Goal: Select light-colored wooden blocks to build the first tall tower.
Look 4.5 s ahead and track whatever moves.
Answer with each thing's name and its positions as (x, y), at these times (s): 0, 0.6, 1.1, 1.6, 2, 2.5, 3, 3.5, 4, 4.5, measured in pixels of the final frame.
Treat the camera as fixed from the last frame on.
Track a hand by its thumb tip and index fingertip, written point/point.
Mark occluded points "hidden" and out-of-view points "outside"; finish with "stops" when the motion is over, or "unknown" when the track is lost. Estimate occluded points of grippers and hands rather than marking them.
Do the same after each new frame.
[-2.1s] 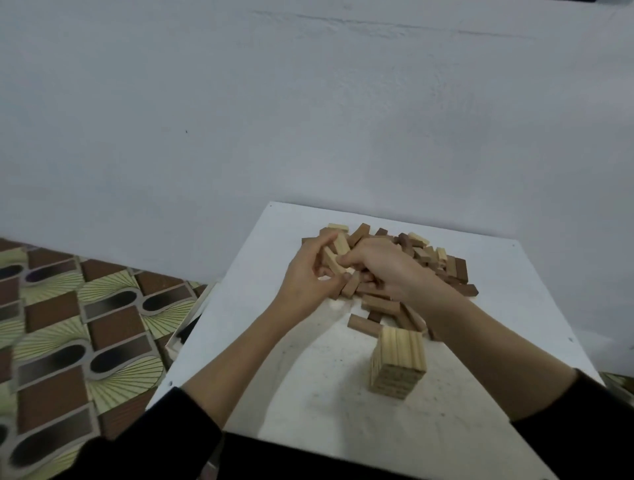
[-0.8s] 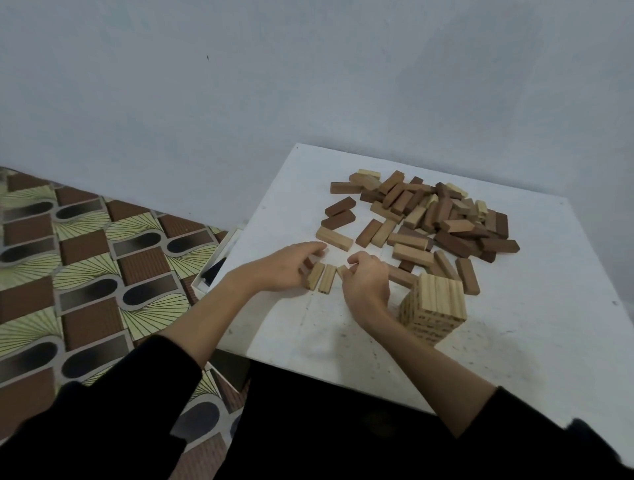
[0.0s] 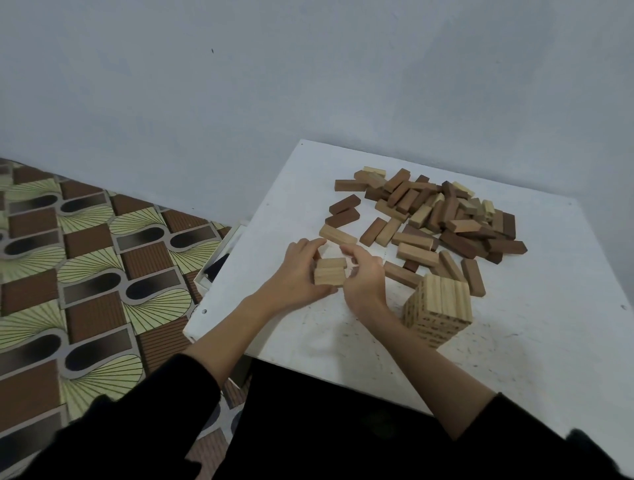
set of three light wooden blocks: (330, 272) (330, 271) (328, 269) (327, 269) (323, 262) (361, 202) (458, 290) (456, 295) stops
left hand: (336, 287)/(327, 241) (330, 283)/(321, 233) (327, 284)/(316, 233) (325, 284)/(316, 233) (326, 274)/(315, 225) (365, 223)/(356, 162) (447, 310)/(454, 236) (445, 315)/(455, 242) (446, 318)/(451, 242) (460, 327)/(429, 245)
right hand: (361, 275)/(344, 246) (361, 273)/(348, 250) (352, 274)/(345, 252) (353, 273)/(344, 252) (353, 265)/(343, 245) (377, 218)/(380, 168) (463, 309)/(468, 253) (453, 318)/(460, 257) (445, 316)/(454, 254) (441, 322)/(469, 262)

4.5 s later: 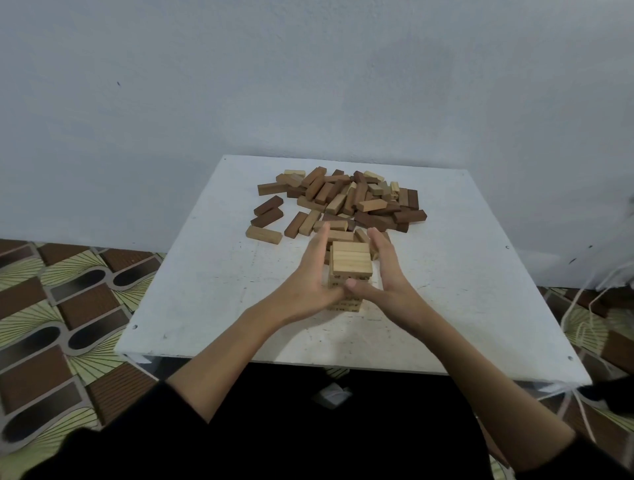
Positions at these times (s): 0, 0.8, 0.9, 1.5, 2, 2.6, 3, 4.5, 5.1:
left hand: (361, 283)/(329, 222) (356, 288)/(327, 229) (355, 289)/(327, 230) (357, 284)/(332, 218) (352, 280)/(330, 213) (319, 228)/(317, 204) (324, 211)/(329, 208) (325, 183)/(330, 181) (357, 183)/(345, 183)
right hand: (341, 281)/(362, 228) (338, 279)/(359, 232) (335, 279)/(357, 233) (349, 284)/(365, 221) (350, 279)/(354, 224) (369, 216)/(364, 201) (348, 212)/(344, 213) (386, 174)/(385, 176) (394, 185)/(403, 174)

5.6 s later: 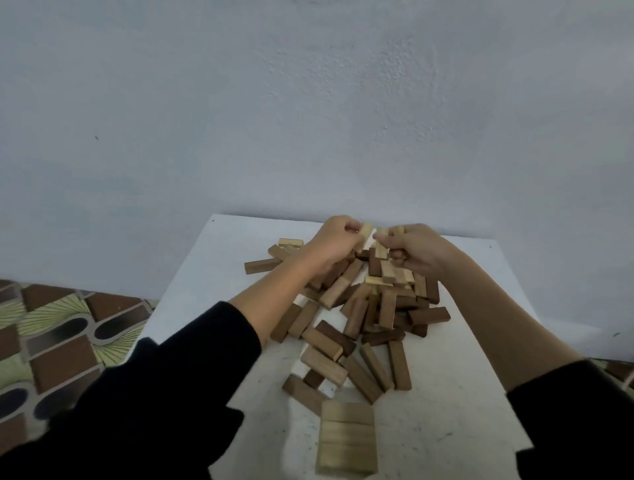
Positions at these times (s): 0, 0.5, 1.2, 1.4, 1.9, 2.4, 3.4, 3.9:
set of three light wooden blocks: (374, 237) (290, 268) (225, 388) (227, 388) (220, 392) (220, 392) (238, 346) (331, 393)
left hand: (359, 239)/(364, 236) (284, 278)/(285, 270) (210, 396)/(218, 372) (216, 389)/(219, 357) (217, 417)/(216, 353) (217, 415)/(216, 355) (237, 378)/(226, 295) (325, 423)/(326, 327)
right hand: (372, 238)/(383, 235) (283, 267)/(302, 269) (250, 368)/(250, 370) (243, 370)/(251, 356) (224, 406)/(224, 349) (224, 407)/(222, 348) (238, 367)/(234, 290) (331, 422)/(327, 335)

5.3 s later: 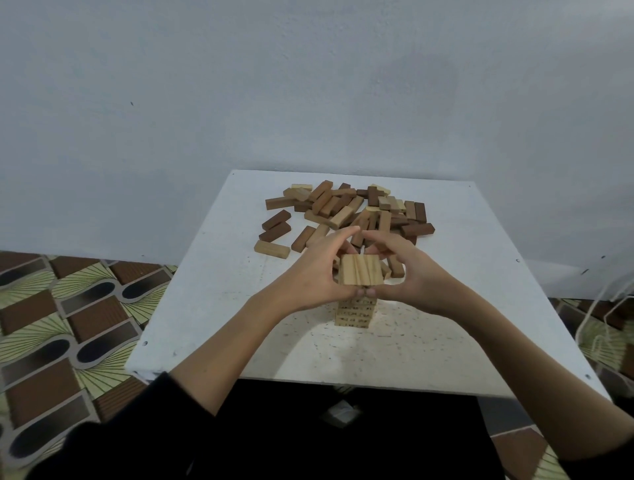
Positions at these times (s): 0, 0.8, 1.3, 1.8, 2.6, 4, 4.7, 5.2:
left hand: (366, 290)/(360, 225) (327, 243)/(363, 263) unknown
right hand: (362, 290)/(359, 231) (402, 243)/(378, 241) unknown

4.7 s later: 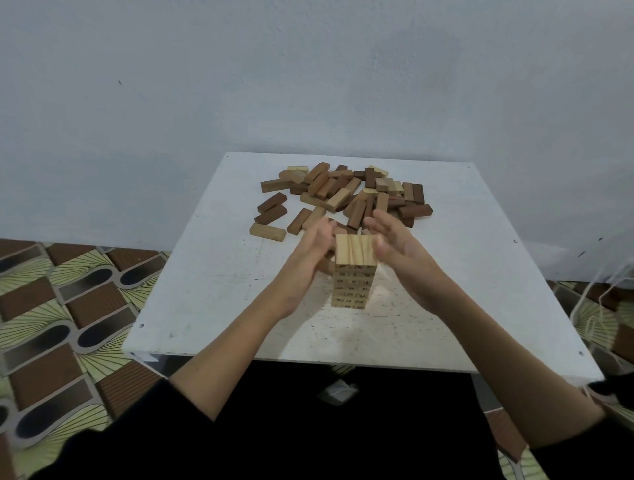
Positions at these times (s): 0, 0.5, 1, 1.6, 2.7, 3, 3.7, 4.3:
set of three light wooden blocks: hidden hidden hidden hidden hidden hidden (372, 164) (333, 131)
left hand: (337, 221)/(352, 231) (319, 219)/(366, 240) (322, 225)/(370, 238) (322, 225)/(367, 239) (331, 171)/(337, 172) (309, 158)/(314, 157) (296, 164)/(295, 164) (330, 132)/(327, 123)
right hand: (363, 235)/(367, 214) (390, 222)/(340, 249) (389, 222)/(337, 241) (390, 222)/(343, 241) (365, 188)/(361, 189) (363, 160)/(362, 158) (381, 168)/(383, 160) (337, 132)/(341, 129)

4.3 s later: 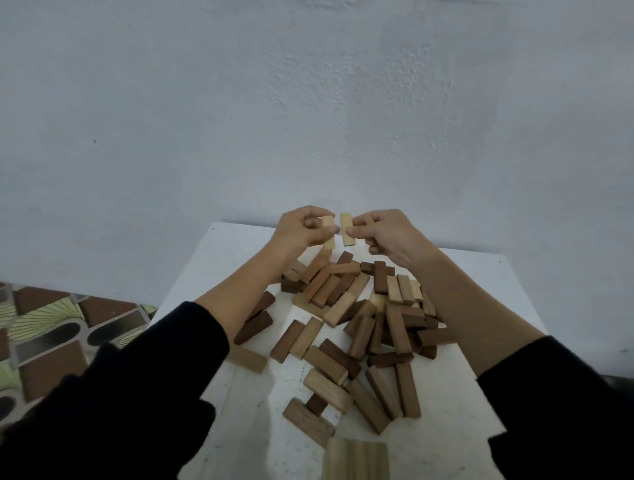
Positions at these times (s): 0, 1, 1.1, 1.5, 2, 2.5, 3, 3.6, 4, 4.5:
set of three light wooden blocks: (340, 231) (231, 429) (230, 442) (236, 436) (236, 423) (229, 417) (229, 415) (229, 416) (208, 408) (232, 389)
left hand: (335, 231)/(333, 218) (227, 422)/(237, 397) (226, 431)/(226, 407) (236, 427)/(237, 397) (242, 448)/(242, 375) (226, 442)/(220, 370) (226, 441)/(219, 371) (226, 441)/(218, 371) (212, 430)/(201, 365) (246, 423)/(224, 329)
right hand: (344, 233)/(350, 228) (236, 412)/(236, 405) (240, 437)/(240, 430) (259, 428)/(257, 412) (263, 432)/(253, 416) (238, 435)/(254, 380) (240, 434)/(253, 385) (241, 436)/(252, 388) (223, 420)/(224, 378) (242, 431)/(266, 323)

